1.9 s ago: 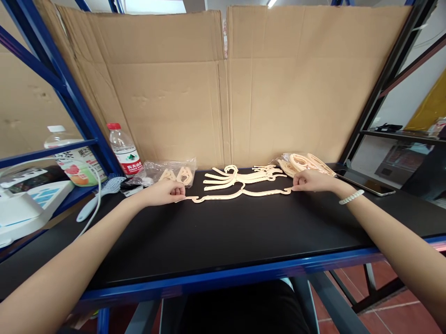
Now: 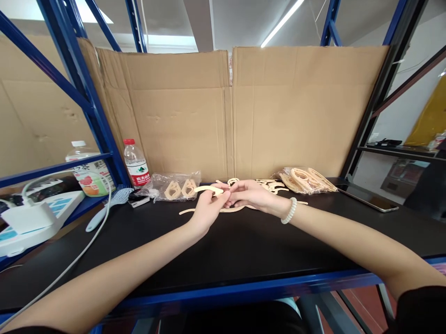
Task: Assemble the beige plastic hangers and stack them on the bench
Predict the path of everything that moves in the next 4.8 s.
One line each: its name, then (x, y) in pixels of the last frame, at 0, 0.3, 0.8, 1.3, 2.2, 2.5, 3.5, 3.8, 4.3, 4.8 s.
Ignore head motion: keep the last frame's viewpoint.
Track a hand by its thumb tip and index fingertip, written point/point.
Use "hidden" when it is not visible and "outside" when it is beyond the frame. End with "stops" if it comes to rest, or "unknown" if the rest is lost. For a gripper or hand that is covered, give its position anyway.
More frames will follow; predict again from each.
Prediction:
beige plastic hanger with hook: (238, 192) (238, 192) (241, 180) (256, 171) (264, 193) (265, 193) (264, 195) (264, 195) (264, 195) (262, 200)
beige hanger arm extension: (213, 189) (202, 189) (184, 179) (198, 191) (206, 197) (202, 196) (203, 196) (203, 195) (202, 196) (204, 201)
left hand: (233, 193)/(230, 190) (221, 195)/(215, 196) (201, 184)/(198, 182) (218, 197)/(213, 197) (224, 210)/(219, 210) (220, 205)/(215, 205) (220, 207)/(215, 207) (219, 207)/(213, 207) (219, 209)/(210, 209) (222, 216)/(213, 214)
right hand: (227, 197)/(229, 195) (237, 188)/(240, 189) (245, 182)/(247, 182) (256, 179)/(253, 179) (258, 199)/(258, 207) (258, 200)/(255, 201) (258, 199)/(254, 199) (257, 200)/(254, 201) (257, 198)/(257, 204) (256, 206)/(258, 213)

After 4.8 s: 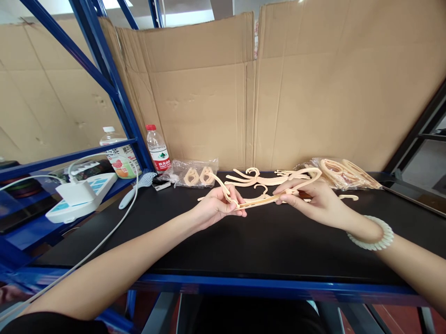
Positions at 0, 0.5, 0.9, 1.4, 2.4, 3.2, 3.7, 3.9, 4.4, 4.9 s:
beige plastic hanger with hook: (291, 191) (294, 188) (294, 187) (296, 187) (294, 186) (294, 190) (292, 188) (291, 186) (289, 182) (292, 190)
left hand: (242, 205)/(232, 202) (240, 201)/(229, 198) (240, 199)/(228, 197) (239, 202)/(228, 198) (241, 199)/(227, 199) (242, 210)/(232, 205) (245, 208)/(234, 204) (250, 205)/(236, 207) (250, 200)/(239, 204) (248, 195)/(238, 198)
right hand: (282, 197)/(283, 206) (285, 192)/(282, 198) (284, 192)/(284, 202) (287, 192)/(284, 198) (284, 190)/(282, 200) (285, 193)/(282, 198) (283, 192)/(282, 197) (282, 188)/(281, 192) (277, 183)/(280, 189) (264, 197)/(268, 189)

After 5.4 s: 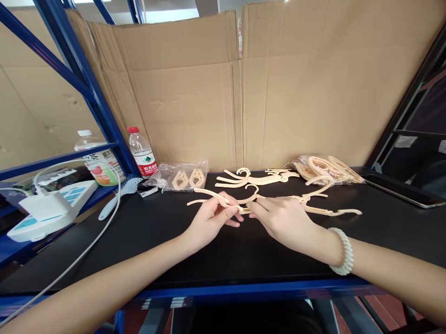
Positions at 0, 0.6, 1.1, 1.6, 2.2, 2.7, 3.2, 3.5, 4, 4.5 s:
beige plastic hanger with hook: (304, 199) (305, 199) (307, 202) (308, 199) (301, 183) (258, 191) (255, 199) (257, 199) (257, 196) (254, 194)
beige hanger arm extension: (218, 198) (222, 199) (224, 200) (217, 204) (221, 182) (204, 205) hidden hidden hidden hidden
left hand: (240, 206)/(237, 208) (243, 214)/(236, 215) (244, 216)/(236, 218) (244, 208)/(240, 214) (212, 186)/(210, 183) (205, 178)/(205, 174) (224, 217)/(230, 201) (222, 206)/(228, 203) (219, 198)/(226, 198) (218, 195)/(224, 196)
right hand: (255, 211)/(258, 214) (261, 210)/(255, 212) (258, 214)/(252, 213) (259, 211)/(257, 217) (256, 195)/(258, 199) (225, 206)/(231, 207) (261, 202)/(260, 196) (297, 212)/(287, 197) (290, 196)/(286, 195) (286, 195)/(284, 194)

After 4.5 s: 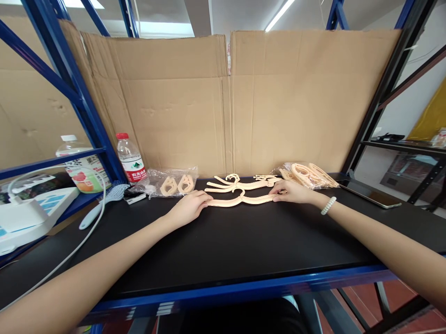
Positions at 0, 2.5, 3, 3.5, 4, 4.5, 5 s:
beige hanger arm extension: hidden hidden hidden (263, 177) (263, 177) (260, 176) (242, 157)
left hand: (208, 202)/(214, 202) (203, 197)/(204, 197) (209, 208)/(213, 207) (212, 210)/(215, 210) (213, 215)/(217, 216) (216, 218)/(217, 220) (224, 211)/(229, 210)

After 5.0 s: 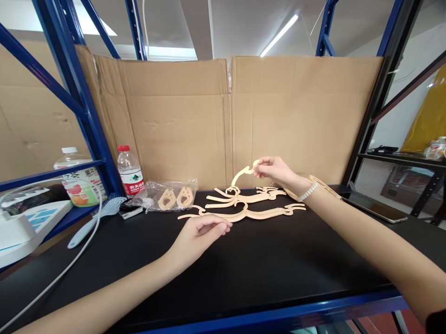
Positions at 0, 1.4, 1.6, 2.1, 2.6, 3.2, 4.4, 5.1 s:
beige plastic hanger with hook: (238, 199) (238, 199) (238, 194) (247, 176) (269, 204) (271, 211) (273, 218) (271, 217)
beige hanger arm extension: (245, 171) (184, 202) (182, 201) (185, 202) (193, 212) (199, 209) (207, 215) (206, 216)
left hand: (227, 227)/(231, 227) (206, 204)/(203, 208) (202, 202)/(200, 208) (207, 205)/(205, 207) (213, 212)/(211, 209) (215, 219)/(215, 221) (217, 233)/(212, 233) (220, 235)/(215, 236)
right hand: (254, 170)/(253, 171) (243, 200)/(245, 202) (241, 196)/(245, 197) (255, 181)/(252, 175) (265, 210)/(269, 219) (264, 217)/(274, 230) (266, 227)/(271, 236) (265, 224)/(268, 238)

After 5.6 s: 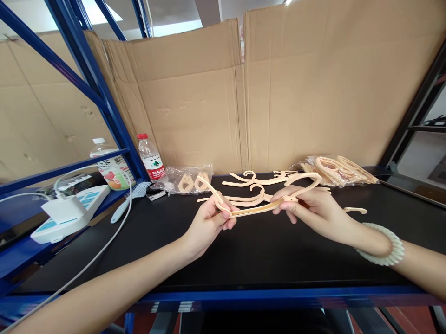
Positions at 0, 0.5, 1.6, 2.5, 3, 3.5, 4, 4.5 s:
beige plastic hanger with hook: (289, 199) (290, 191) (271, 194) (263, 198) (263, 203) (263, 204) (263, 204) (265, 199)
beige hanger arm extension: (216, 196) (209, 202) (215, 192) stops
left hand: (237, 211)/(227, 212) (236, 207)/(226, 211) (231, 212)/(233, 213) (224, 207)/(224, 209) (222, 206)/(225, 210) (221, 208)/(225, 206) (232, 214)/(234, 197) (237, 215)/(236, 197)
right hand: (283, 205)/(280, 215) (282, 196)/(279, 208) (268, 194)/(272, 198) (309, 189)/(300, 175) (321, 203)/(319, 199) (322, 196)/(323, 199) (270, 209)/(270, 189) (276, 203)/(275, 190)

